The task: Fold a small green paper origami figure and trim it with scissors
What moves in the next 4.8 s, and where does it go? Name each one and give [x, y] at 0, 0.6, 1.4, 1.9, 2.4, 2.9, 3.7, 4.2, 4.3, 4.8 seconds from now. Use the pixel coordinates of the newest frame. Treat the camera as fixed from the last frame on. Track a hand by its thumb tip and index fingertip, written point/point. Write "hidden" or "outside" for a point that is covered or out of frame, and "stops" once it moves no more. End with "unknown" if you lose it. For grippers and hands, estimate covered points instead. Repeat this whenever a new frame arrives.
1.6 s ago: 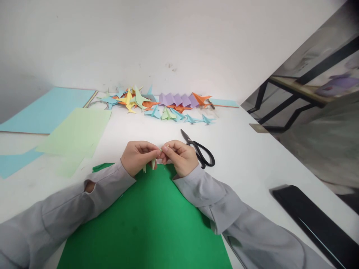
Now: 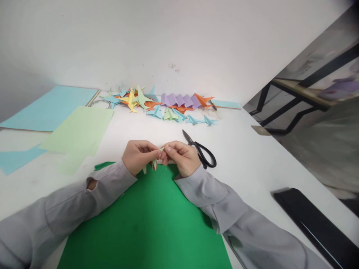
small light green origami figure: [158, 155] [159, 153] [162, 154] [161, 156] [159, 145] [161, 148] [159, 151] [163, 150] stops
left hand: [164, 152]/[161, 155] [164, 147]/[163, 153] [167, 154]/[164, 153] [168, 156]/[163, 156] [162, 145]/[158, 143] [161, 144]/[163, 141] [163, 155]/[162, 150] [163, 152]/[161, 151] [163, 151]/[160, 152] [160, 141]/[159, 150]
right hand: [165, 146]/[162, 151] [171, 142]/[169, 148] [166, 144]/[167, 150] [159, 151]/[165, 153] [166, 144]/[165, 147] [152, 160]/[158, 149] [165, 151]/[161, 153] [163, 151]/[162, 151] stops

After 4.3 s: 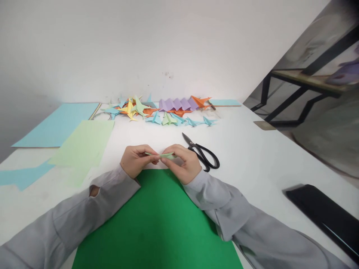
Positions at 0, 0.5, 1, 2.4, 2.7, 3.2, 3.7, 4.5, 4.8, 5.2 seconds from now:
left hand: [162, 157]/[159, 158] [158, 147]/[159, 156] [162, 157]/[160, 155] [161, 156]/[158, 157] [164, 159]/[162, 158] [165, 161]/[158, 163] [164, 161]/[158, 166] [165, 158]/[162, 160] [162, 155]/[158, 161] [164, 154]/[160, 165]
right hand: [163, 158]/[162, 159] [161, 157]/[162, 158] [162, 156]/[164, 157] [161, 161]/[164, 144] [160, 162]/[162, 147] [159, 161]/[162, 153] [160, 158]/[164, 161] [166, 151]/[170, 159] [170, 148]/[168, 161] [163, 152]/[167, 165]

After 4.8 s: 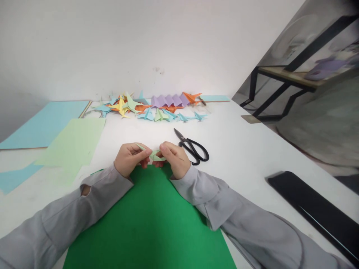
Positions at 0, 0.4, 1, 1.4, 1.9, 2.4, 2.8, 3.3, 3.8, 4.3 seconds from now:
small light green origami figure: [154, 155] [154, 155] [152, 151] [154, 152] [152, 154] [154, 153] [151, 152] [150, 148] [147, 148] [145, 147]
left hand: [153, 151]/[150, 157] [155, 150]/[151, 160] [157, 153]/[149, 160] [156, 151]/[149, 158] [154, 149]/[146, 157] [156, 150]/[150, 158] [150, 145]/[143, 155] [153, 151]/[151, 154] [154, 151]/[150, 152] [154, 150]/[147, 149]
right hand: [160, 143]/[159, 157] [154, 147]/[158, 161] [146, 163]/[153, 162] [144, 160]/[153, 164] [143, 163]/[148, 162] [145, 161]/[152, 165] [145, 159]/[153, 160] [149, 156]/[153, 166] [155, 149]/[155, 162] [160, 147]/[163, 148]

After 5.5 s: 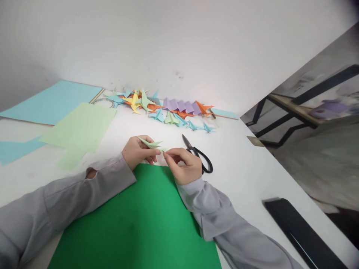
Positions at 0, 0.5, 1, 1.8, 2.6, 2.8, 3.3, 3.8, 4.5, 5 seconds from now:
right hand: [167, 154]/[165, 155] [166, 158]/[159, 158] [165, 160]/[159, 159] [161, 154]/[162, 155] [167, 148]/[166, 155] [165, 149]/[164, 157] [169, 152]/[165, 149] [163, 153]/[159, 149] stops

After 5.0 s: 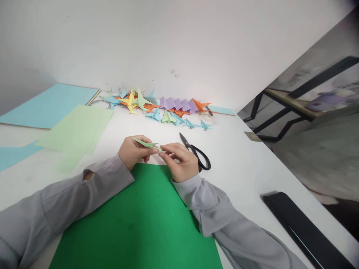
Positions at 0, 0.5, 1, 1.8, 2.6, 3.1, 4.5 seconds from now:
small light green origami figure: [149, 145] [149, 147] [152, 149] [152, 152] [149, 147] [149, 146] [153, 146]
left hand: [160, 150]/[152, 148] [160, 152]/[153, 149] [162, 156]/[155, 151] [162, 157]/[157, 154] [160, 153]/[153, 148] stops
right hand: [161, 153]/[158, 149] [159, 153]/[158, 150] [160, 152]/[161, 148] [160, 155]/[160, 147] [156, 155]/[161, 151] [158, 152]/[159, 152] [168, 144]/[165, 153]

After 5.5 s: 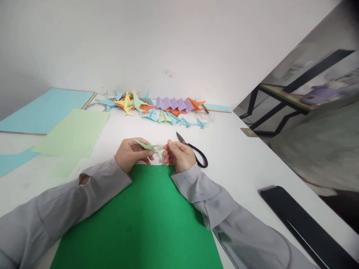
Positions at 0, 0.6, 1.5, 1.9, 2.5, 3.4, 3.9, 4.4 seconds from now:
small light green origami figure: [150, 147] [149, 145] [149, 146] [150, 147] [151, 152] [155, 150] [157, 158] [156, 156]
left hand: [158, 154]/[151, 148] [156, 152]/[150, 146] [157, 154]/[150, 148] [159, 154]/[152, 149] [159, 156]/[155, 154] [156, 153]/[155, 146] [154, 158]/[161, 156] [153, 157]/[160, 156]
right hand: [167, 139]/[164, 149] [160, 149]/[161, 145] [157, 152]/[157, 151] [156, 153]/[158, 153] [153, 156]/[155, 152] [172, 147]/[173, 139] [165, 150]/[164, 143] [165, 150]/[163, 146]

